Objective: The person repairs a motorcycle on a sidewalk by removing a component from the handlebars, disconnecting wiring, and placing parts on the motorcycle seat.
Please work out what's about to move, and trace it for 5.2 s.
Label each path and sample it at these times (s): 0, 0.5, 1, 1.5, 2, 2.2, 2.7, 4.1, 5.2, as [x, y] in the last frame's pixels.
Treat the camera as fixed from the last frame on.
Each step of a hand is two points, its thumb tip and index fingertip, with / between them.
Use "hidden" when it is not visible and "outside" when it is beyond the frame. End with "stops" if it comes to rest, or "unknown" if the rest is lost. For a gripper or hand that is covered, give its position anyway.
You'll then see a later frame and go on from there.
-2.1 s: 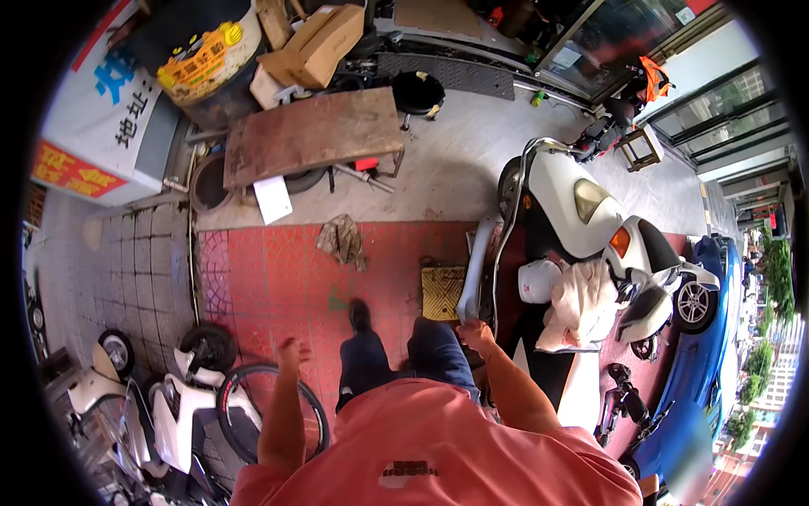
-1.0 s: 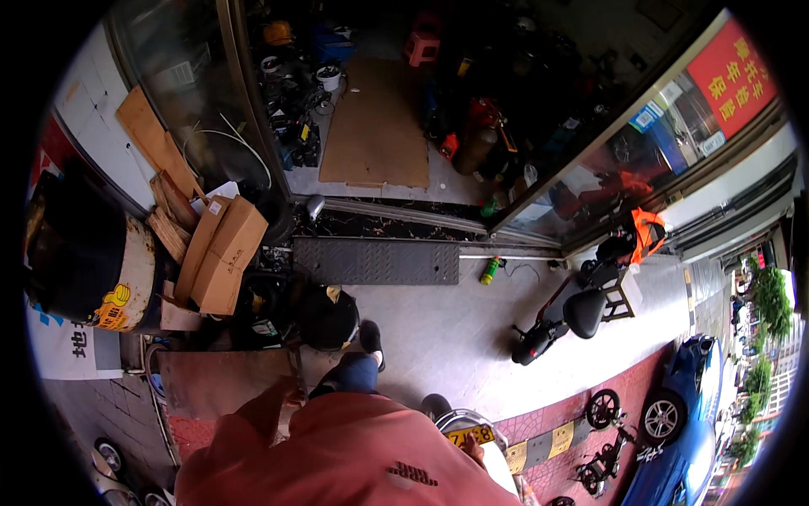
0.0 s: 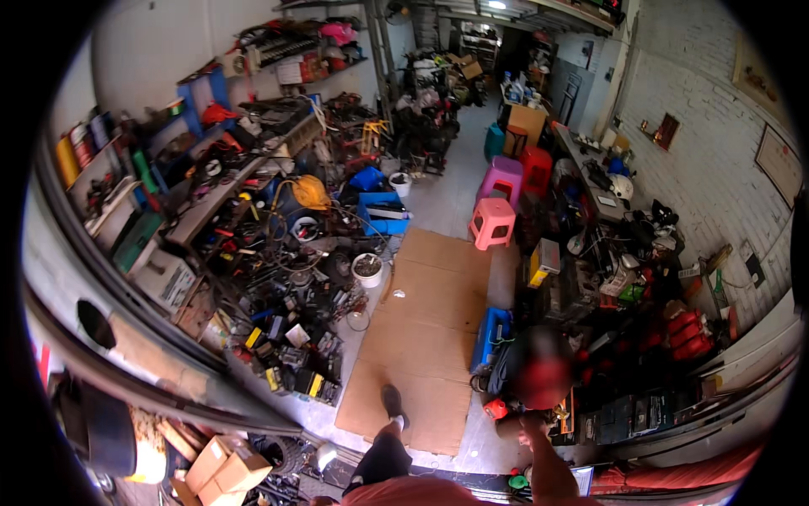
left hand: [330, 489]/[335, 493] [329, 315]/[333, 322] [380, 240]/[382, 245] [388, 157]/[389, 159] [431, 140]/[431, 139] [447, 128]/[446, 128] [468, 112]/[467, 111] [515, 127]/[517, 128] [511, 136]/[513, 136]
right hand: [514, 419]/[511, 433] [495, 359]/[497, 365] [486, 232]/[487, 236] [484, 206]/[484, 210] [503, 182]/[503, 186] [511, 126]/[512, 131] [513, 117]/[514, 121] [531, 112]/[529, 110] [536, 120]/[538, 119]

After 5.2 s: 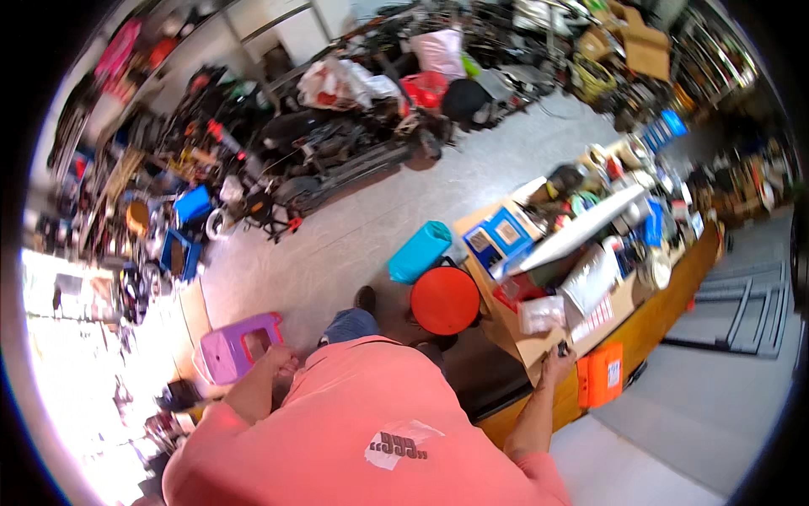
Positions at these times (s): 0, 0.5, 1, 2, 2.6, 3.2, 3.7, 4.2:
left hand: [294, 351]/[295, 356] [269, 312]/[274, 315] [269, 352]/[276, 354] [200, 360]/[203, 359] [181, 371]/[184, 368] [137, 394]/[140, 394] [120, 375]/[122, 377] [106, 370]/[109, 374]
right hand: [555, 347]/[566, 348] [500, 325]/[505, 329] [359, 175]/[365, 177] [209, 237]/[215, 233] [138, 283]/[140, 279] [132, 300]/[134, 299] [124, 250]/[126, 242] [127, 220]/[130, 216]

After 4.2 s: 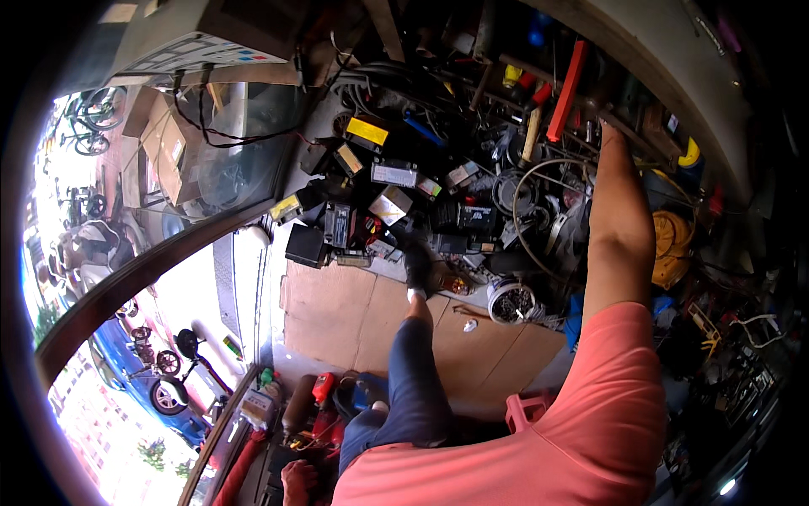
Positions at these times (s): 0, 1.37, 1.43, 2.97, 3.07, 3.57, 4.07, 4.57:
long screwdriver: hidden hidden hidden [118, 330] [107, 332] [100, 253] [97, 187] hidden
left hand: [299, 461]/[303, 460] [285, 423]/[292, 422] [285, 424]/[292, 421] [206, 402]/[212, 400] [184, 390]/[189, 387] [120, 324]/[123, 323] [119, 312]/[123, 313] [115, 254]/[118, 256]
right hand: [601, 90]/[611, 93] [564, 108]/[576, 108] [569, 108]/[584, 109] [102, 319]/[105, 320] [89, 318]/[92, 320] [97, 249]/[97, 249] [98, 192]/[99, 190] [99, 163]/[100, 163]

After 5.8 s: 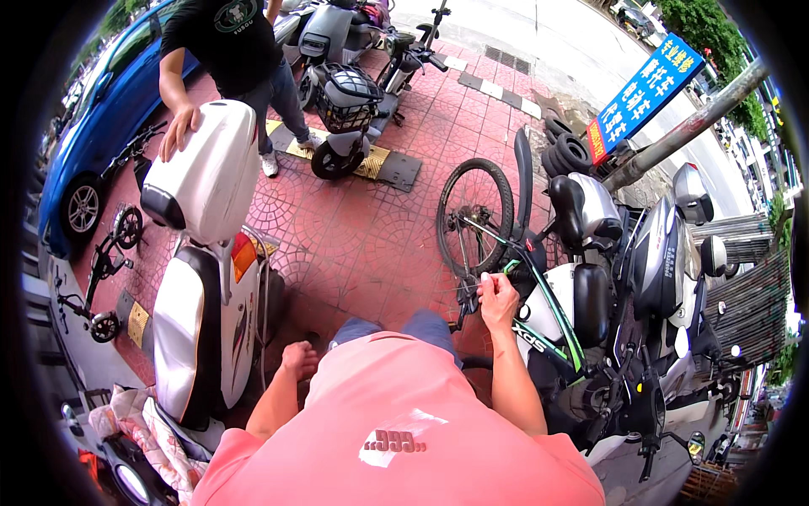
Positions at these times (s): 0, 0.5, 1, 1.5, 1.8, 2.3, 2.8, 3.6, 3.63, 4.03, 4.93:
long screwdriver: [480, 281] [460, 77] [402, 14] [397, 18] [395, 19] [392, 21] [390, 28] hidden hidden hidden [388, 33]
left hand: [314, 348]/[317, 352] [336, 199]/[340, 203] [368, 81]/[367, 84] [392, 51]/[385, 40] [396, 56]/[391, 43] [396, 55]/[394, 42] [395, 57]/[391, 47] [399, 42]/[398, 37] [398, 42]/[398, 38] [397, 43]/[398, 42] [398, 33]/[395, 39]
right hand: [487, 273]/[486, 281] [452, 72]/[460, 80] [399, 10]/[407, 12] [396, 17]/[401, 18] [393, 20]/[396, 22] [392, 22]/[398, 22] [389, 25]/[393, 24] [395, 24]/[392, 22] [393, 22]/[391, 19] [392, 19]/[391, 18] [468, 19]/[461, 20]

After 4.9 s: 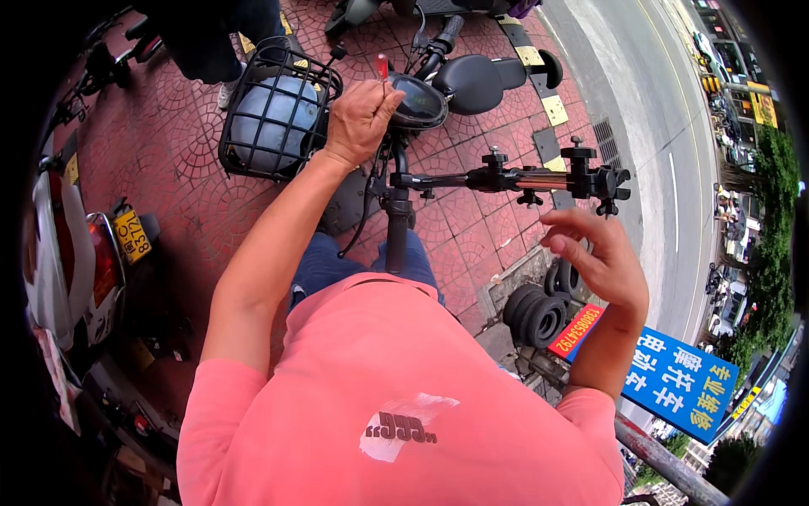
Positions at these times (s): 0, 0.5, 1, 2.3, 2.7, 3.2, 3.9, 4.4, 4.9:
long screwdriver: [383, 73] [357, 78] [369, 81] [388, 84] [388, 69] hidden hidden hidden hidden
left hand: [402, 93]/[390, 97] [393, 87]/[381, 93] [374, 104]/[374, 96] [371, 133]/[366, 127] stops
right hand: [556, 244]/[547, 220] [362, 75]/[390, 53] [377, 75]/[376, 65] [386, 92]/[378, 76] [386, 57]/[378, 48] [421, 3]/[419, 0] [406, 24]/[397, 19] [407, 26]/[401, 23] [384, 37]/[377, 30]

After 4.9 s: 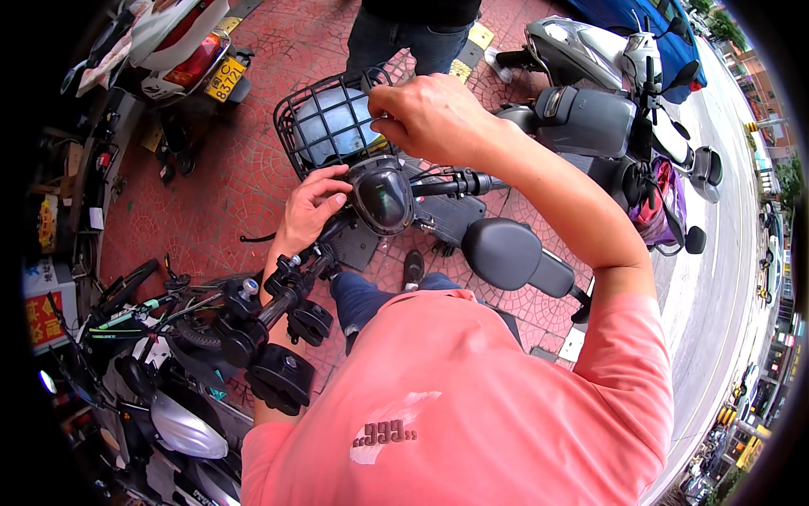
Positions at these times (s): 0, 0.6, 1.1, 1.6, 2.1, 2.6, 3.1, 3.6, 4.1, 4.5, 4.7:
right hand: [382, 121]/[390, 113] [381, 132]/[374, 120] [378, 129]/[383, 117] [386, 124]/[392, 112] [402, 128]/[410, 117] [389, 139]/[401, 125] [387, 141]/[407, 131] [382, 130]/[384, 122] [387, 131]/[396, 120] [397, 125]/[407, 117] [397, 128]/[398, 120]

